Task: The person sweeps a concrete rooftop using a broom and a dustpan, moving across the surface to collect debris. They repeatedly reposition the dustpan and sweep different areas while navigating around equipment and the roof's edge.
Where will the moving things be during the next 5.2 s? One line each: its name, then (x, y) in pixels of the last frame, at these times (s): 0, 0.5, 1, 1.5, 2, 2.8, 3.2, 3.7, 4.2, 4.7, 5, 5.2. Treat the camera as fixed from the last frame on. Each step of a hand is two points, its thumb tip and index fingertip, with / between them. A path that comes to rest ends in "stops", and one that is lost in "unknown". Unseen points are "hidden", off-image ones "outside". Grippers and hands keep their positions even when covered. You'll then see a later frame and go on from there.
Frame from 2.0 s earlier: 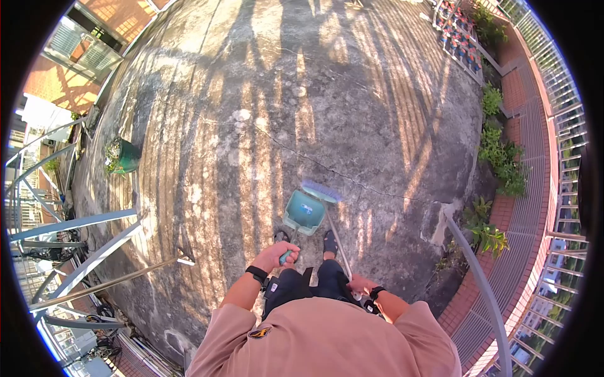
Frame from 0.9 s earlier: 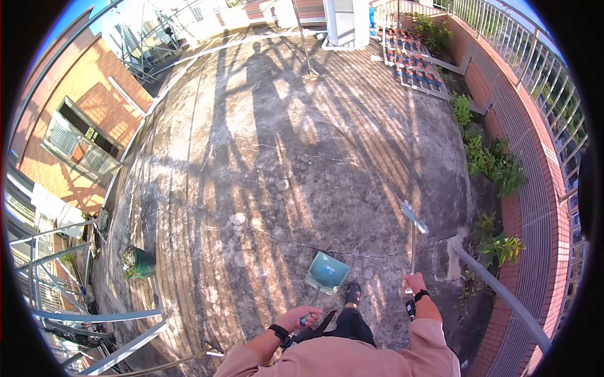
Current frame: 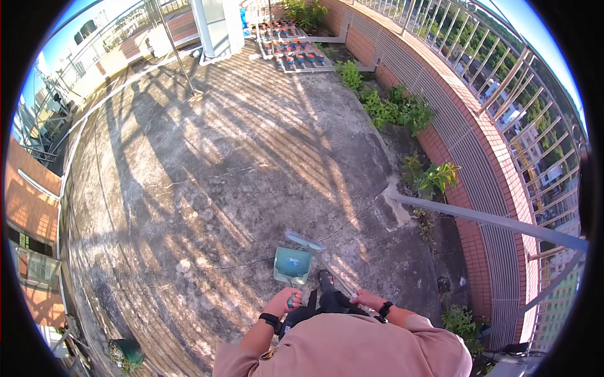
green long-handled dustpan: (293, 266) (328, 227) (347, 196) (341, 195) (339, 182) (334, 169) (358, 143) (359, 137) (347, 133) (324, 127) (326, 120) (335, 112)
broom with blue-green head: (305, 241) (374, 170) (374, 175) (359, 186) (395, 190) (352, 150) (390, 118) (356, 151) (358, 110) (332, 136) (329, 125) (336, 93)
left hand: (300, 292)/(295, 294) (316, 262)/(311, 263) (337, 224)/(334, 224) (329, 221)/(325, 220) (330, 212)/(325, 209) (328, 193)/(323, 191) (355, 167)/(353, 166) (361, 156)/(361, 155) (355, 152)/(353, 152) (346, 139)/(343, 139) (340, 133)/(336, 133) (344, 128)/(340, 128)
right hand: (352, 300)/(354, 301) (385, 223)/(387, 227) (377, 244)/(379, 246) (397, 247)/(400, 249) (371, 238)/(371, 240) (379, 204)/(381, 205) (398, 156)/(399, 158) (404, 200)/(404, 201) (389, 147)/(391, 147) (384, 173)/(386, 174) (389, 148)/(391, 148) (379, 118)/(381, 118)

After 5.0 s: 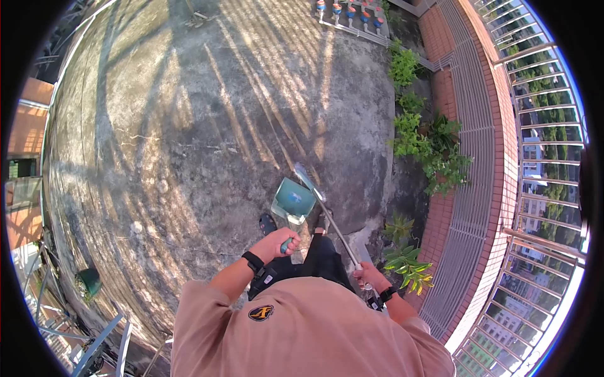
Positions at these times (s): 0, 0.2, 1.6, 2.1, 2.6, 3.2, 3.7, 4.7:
green long-handled dustpan: (293, 201) (319, 185) (355, 135) (389, 80) (392, 64) (386, 58) (376, 63) (386, 32)
broom with blue-green head: (309, 182) (352, 128) (371, 107) (404, 47) (391, 76) (408, 63) (377, 65) (392, 20)
left hand: (299, 238)/(292, 238) (310, 230)/(304, 230) (350, 170)/(345, 170) (389, 109)/(387, 111) (394, 89)/(392, 89) (389, 83)/(389, 83) (386, 85)/(385, 85) (391, 48)/(389, 49)
right hand: (354, 273)/(358, 272) (382, 210)/(385, 210) (403, 179)/(405, 181) (415, 91)/(416, 94) (424, 142)/(424, 144) (423, 119)/(425, 122) (408, 124)/(410, 127) (412, 59)/(414, 63)

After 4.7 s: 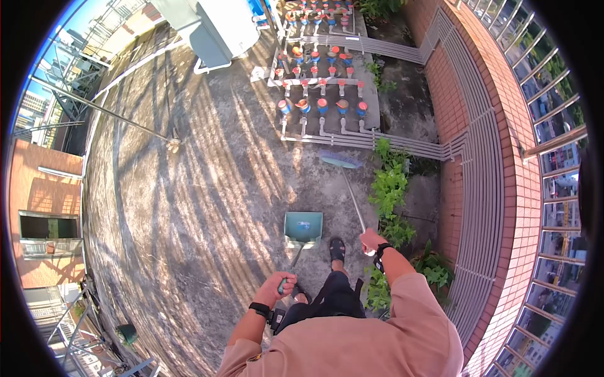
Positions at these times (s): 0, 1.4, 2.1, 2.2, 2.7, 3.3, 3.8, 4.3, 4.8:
green long-handled dustpan: (303, 230) (222, 166) (224, 143) (224, 143) (222, 151) (212, 185) (206, 187) (206, 184) (201, 216)
broom with blue-green head: (340, 161) (217, 103) (228, 120) (221, 128) (223, 89) (225, 180) (193, 152) (213, 162) (197, 198)
left hand: (292, 277)/(290, 277) (233, 211)/(233, 213) (224, 182)/(226, 185) (223, 184)/(225, 186) (228, 193)/(229, 195) (227, 200)/(225, 204) (228, 204)/(225, 209) (234, 194)/(233, 198) (227, 228)/(228, 232)
right hand: (360, 239)/(363, 243) (263, 129)/(267, 129) (274, 146)/(278, 150) (271, 143)/(276, 147) (260, 116)/(265, 118) (295, 188)/(301, 188) (246, 153)/(250, 150) (285, 154)/(288, 150) (254, 162)/(256, 159)

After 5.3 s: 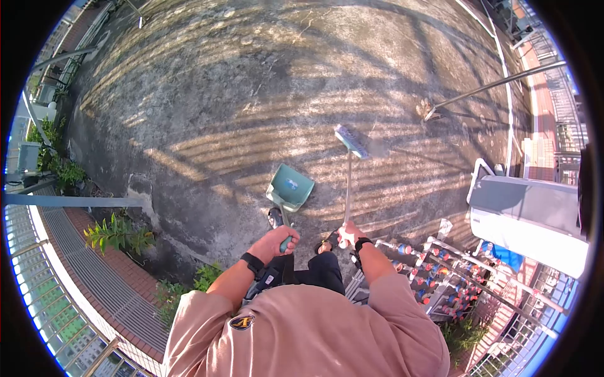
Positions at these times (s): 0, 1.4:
green long-handled dustpan: (290, 188) (317, 105)
broom with blue-green head: (351, 141) (324, 99)
left hand: (297, 235)/(293, 236) (310, 144)/(307, 146)
right hand: (340, 231)/(342, 233) (369, 191)/(369, 190)

